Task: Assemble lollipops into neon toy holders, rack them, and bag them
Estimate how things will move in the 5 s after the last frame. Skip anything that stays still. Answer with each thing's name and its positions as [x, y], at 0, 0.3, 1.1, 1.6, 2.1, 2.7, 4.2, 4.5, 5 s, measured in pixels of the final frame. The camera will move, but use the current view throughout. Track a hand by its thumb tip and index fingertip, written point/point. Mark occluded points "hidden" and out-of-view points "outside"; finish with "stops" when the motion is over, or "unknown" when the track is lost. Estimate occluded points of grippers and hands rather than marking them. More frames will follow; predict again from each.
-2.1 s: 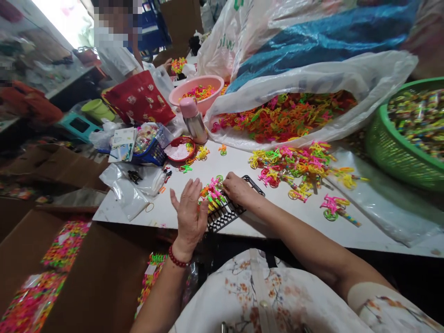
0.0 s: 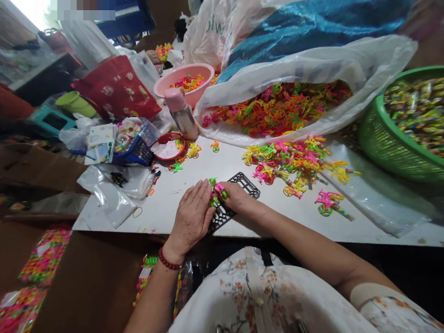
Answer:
green and pink bicycle lollipop toy: [217, 191] [219, 200] [218, 201] [218, 201] [218, 201] hidden hidden hidden hidden
red and yellow bicycle lollipop toy: hidden hidden [236, 183] [232, 179] [223, 191] [224, 199] hidden hidden hidden
red and pink bicycle lollipop toy: hidden hidden [262, 175] [262, 175] [262, 175] [263, 168] [230, 194] [234, 195] [234, 195]
left hand: [211, 209]/[213, 186] [215, 210]/[220, 190] [216, 208]/[222, 189] [217, 209]/[218, 183] [217, 209]/[219, 184] [224, 211]/[228, 190] [225, 210]/[229, 185] [225, 210]/[228, 187] [231, 210]/[234, 186]
right hand: [218, 196]/[215, 197] [221, 201]/[213, 198] [238, 188]/[234, 188] [229, 190]/[230, 186] [226, 197]/[217, 193] [255, 182]/[247, 178] [228, 198]/[219, 194] [271, 171]/[263, 167] [277, 159]/[271, 158]

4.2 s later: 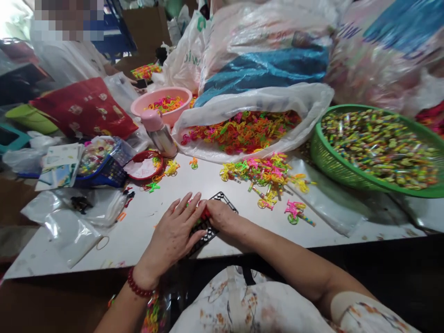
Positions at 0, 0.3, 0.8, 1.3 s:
pink and green lollipop toy: hidden hidden [254, 171] [211, 206]
right hand: [207, 217]/[198, 213] [245, 187]/[237, 183] [248, 176]/[244, 174] [212, 208]/[205, 207]

